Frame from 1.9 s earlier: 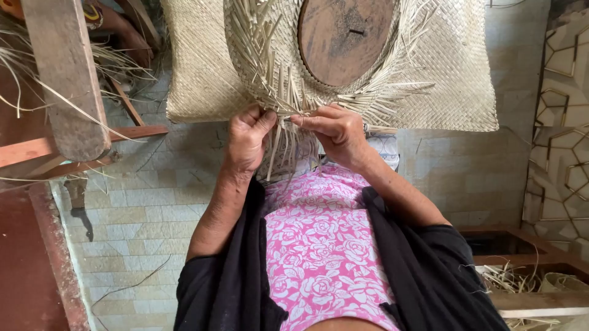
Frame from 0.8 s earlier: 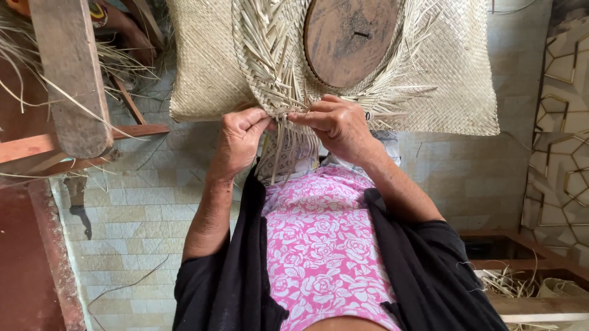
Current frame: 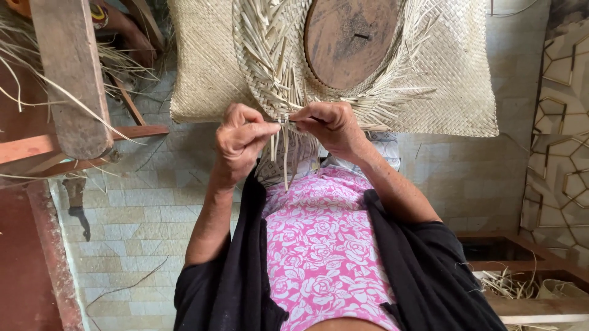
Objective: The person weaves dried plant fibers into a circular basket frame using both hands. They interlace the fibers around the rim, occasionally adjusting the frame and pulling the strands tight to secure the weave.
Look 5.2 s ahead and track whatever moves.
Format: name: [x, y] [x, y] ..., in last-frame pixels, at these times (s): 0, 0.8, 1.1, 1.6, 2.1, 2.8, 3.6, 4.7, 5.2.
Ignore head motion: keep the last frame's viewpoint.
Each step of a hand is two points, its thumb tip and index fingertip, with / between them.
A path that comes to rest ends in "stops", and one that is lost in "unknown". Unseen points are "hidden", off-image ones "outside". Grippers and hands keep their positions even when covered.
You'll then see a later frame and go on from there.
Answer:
wooden-handled weaving needle: [336, 121] [334, 123] [335, 123] [337, 121] [345, 125] [361, 131] [355, 127] [342, 131] [336, 122]
left hand: [272, 129]/[279, 129] [277, 126]/[271, 122] [279, 124]/[270, 119] [283, 121]/[264, 112] [277, 121]/[266, 139] [286, 114]/[280, 119] [278, 109]/[277, 126] [272, 110]/[273, 132] [280, 127]/[278, 130]
right hand: [296, 124]/[292, 121] [298, 125]/[294, 119] [300, 125]/[297, 122] [302, 119]/[290, 117] [317, 122]/[288, 115] [334, 127]/[306, 119] [318, 124]/[297, 119] [306, 124]/[292, 125] [297, 122]/[292, 123]

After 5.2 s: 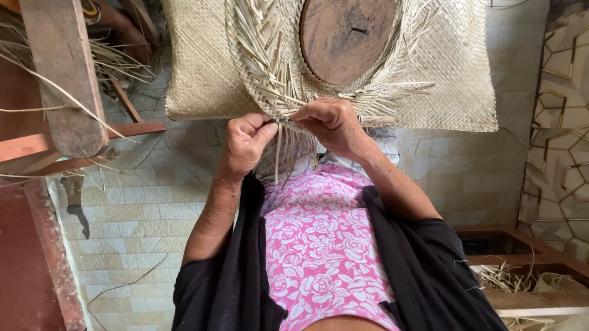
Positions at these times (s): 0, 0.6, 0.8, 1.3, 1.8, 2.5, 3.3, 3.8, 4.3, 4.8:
wooden-handled weaving needle: [335, 120] [333, 121] [332, 120] [332, 121] [334, 120] [341, 122] [360, 130] [370, 130] [353, 126] [352, 121]
left hand: [279, 126]/[277, 128] [274, 133]/[279, 133] [281, 167]/[286, 168] [281, 124]/[273, 123] [285, 119]/[281, 113] [282, 117]/[271, 139] [286, 115]/[279, 121] [279, 112]/[278, 124] [280, 110]/[282, 128] [282, 109]/[283, 123]
right hand: [296, 120]/[291, 122] [297, 119]/[293, 118] [299, 120]/[295, 118] [298, 123]/[295, 121] [299, 123]/[296, 123] [311, 121]/[291, 118] [338, 122]/[309, 113] [352, 123]/[338, 110] [321, 122]/[299, 117] [317, 120]/[299, 121]

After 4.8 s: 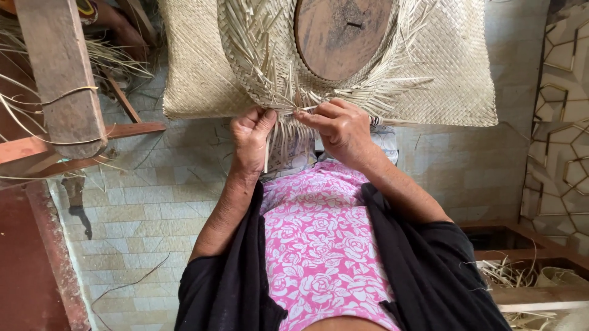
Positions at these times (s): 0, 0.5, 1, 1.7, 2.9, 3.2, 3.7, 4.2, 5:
wooden-handled weaving needle: [350, 118] [341, 117] [342, 120] [336, 107] [319, 113] [312, 110] [316, 108] [319, 115] [317, 116]
left hand: [279, 106]/[280, 120] [278, 105]/[276, 120] [268, 106]/[276, 125] [275, 112]/[279, 119] [277, 108]/[274, 99] [270, 113]/[249, 134] [250, 129]/[257, 139] [266, 122]/[264, 118] [265, 116]/[261, 115]
right hand: [315, 117]/[297, 118] [308, 116]/[293, 119] [309, 118]/[293, 120] [302, 112]/[291, 119] [357, 18]/[363, 43] [347, 37]/[363, 27] [291, 110]/[286, 106] [293, 114]/[288, 108] [291, 111]/[281, 112]

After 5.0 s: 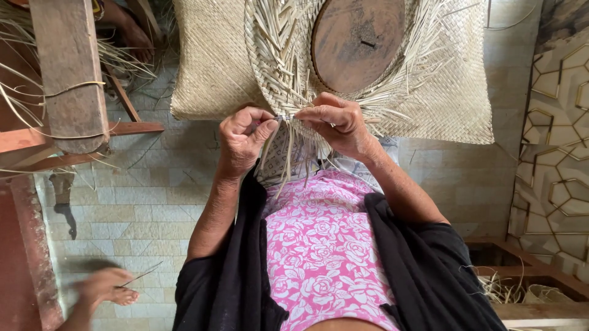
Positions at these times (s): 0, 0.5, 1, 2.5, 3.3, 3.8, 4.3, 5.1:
wooden-handled weaving needle: [329, 122] [333, 120] [337, 125] [355, 132] [345, 126] [342, 124] [332, 118] [333, 122]
left hand: [278, 121]/[274, 119] [277, 115]/[272, 116] [291, 120]/[278, 122] [282, 107]/[276, 127] [271, 107]/[268, 131] [278, 118]/[278, 130] [281, 120]/[285, 123] [275, 143]/[283, 143]
right hand: [304, 117]/[296, 117] [303, 116]/[292, 116] [305, 116]/[288, 111] [321, 125]/[298, 119] [313, 121]/[295, 123] [311, 118]/[291, 120] [303, 116]/[291, 119] [300, 120]/[295, 118]

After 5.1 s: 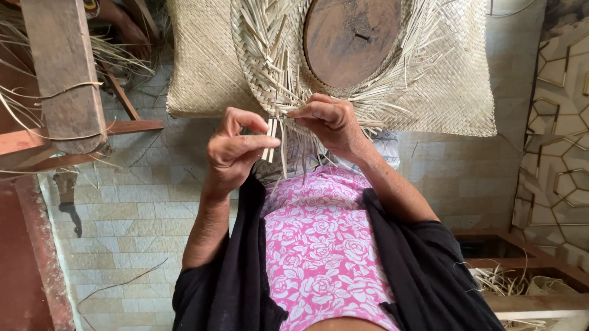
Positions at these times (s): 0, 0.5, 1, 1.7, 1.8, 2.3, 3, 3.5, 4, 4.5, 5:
wooden-handled weaving needle: [329, 119] [327, 119] [329, 120] [337, 119] [337, 119] [358, 126] [363, 135] [348, 129] [348, 126] [339, 122] [339, 128]
left hand: [269, 142]/[277, 142] [276, 123]/[271, 119] [276, 117]/[265, 108] [282, 122]/[269, 129] [278, 121]/[267, 131] [258, 102]/[257, 122] [275, 112]/[275, 124] [272, 111]/[273, 127] [277, 106]/[277, 124] [275, 108]/[278, 127] [276, 116]/[277, 130]
right hand: [295, 118]/[290, 116] [296, 119]/[290, 118] [296, 119]/[293, 119] [300, 117]/[289, 118] [300, 116]/[288, 116] [337, 118]/[305, 106] [339, 123]/[318, 113] [317, 125]/[298, 120] [315, 121]/[295, 124] [307, 119]/[292, 118] [303, 121]/[291, 122]

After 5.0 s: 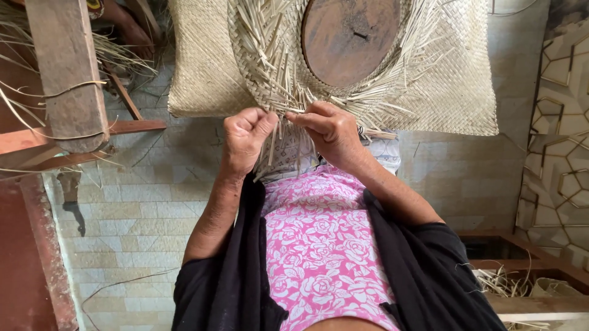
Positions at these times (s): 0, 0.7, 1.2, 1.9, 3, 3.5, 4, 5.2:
wooden-handled weaving needle: [339, 127] [330, 119] [328, 120] [327, 120] [340, 122] [344, 126] [359, 129] [336, 120]
left hand: [276, 114]/[277, 129] [266, 117]/[265, 110] [281, 153]/[281, 150] [279, 120]/[272, 118] [277, 111]/[268, 134] [289, 115]/[281, 118] [276, 110]/[274, 119] [282, 105]/[278, 122]
right hand: [303, 119]/[290, 121] [293, 120]/[291, 118] [293, 118]/[291, 117] [292, 121]/[291, 118] [312, 118]/[286, 114] [321, 119]/[288, 112] [333, 121]/[315, 111] [308, 118]/[296, 117]

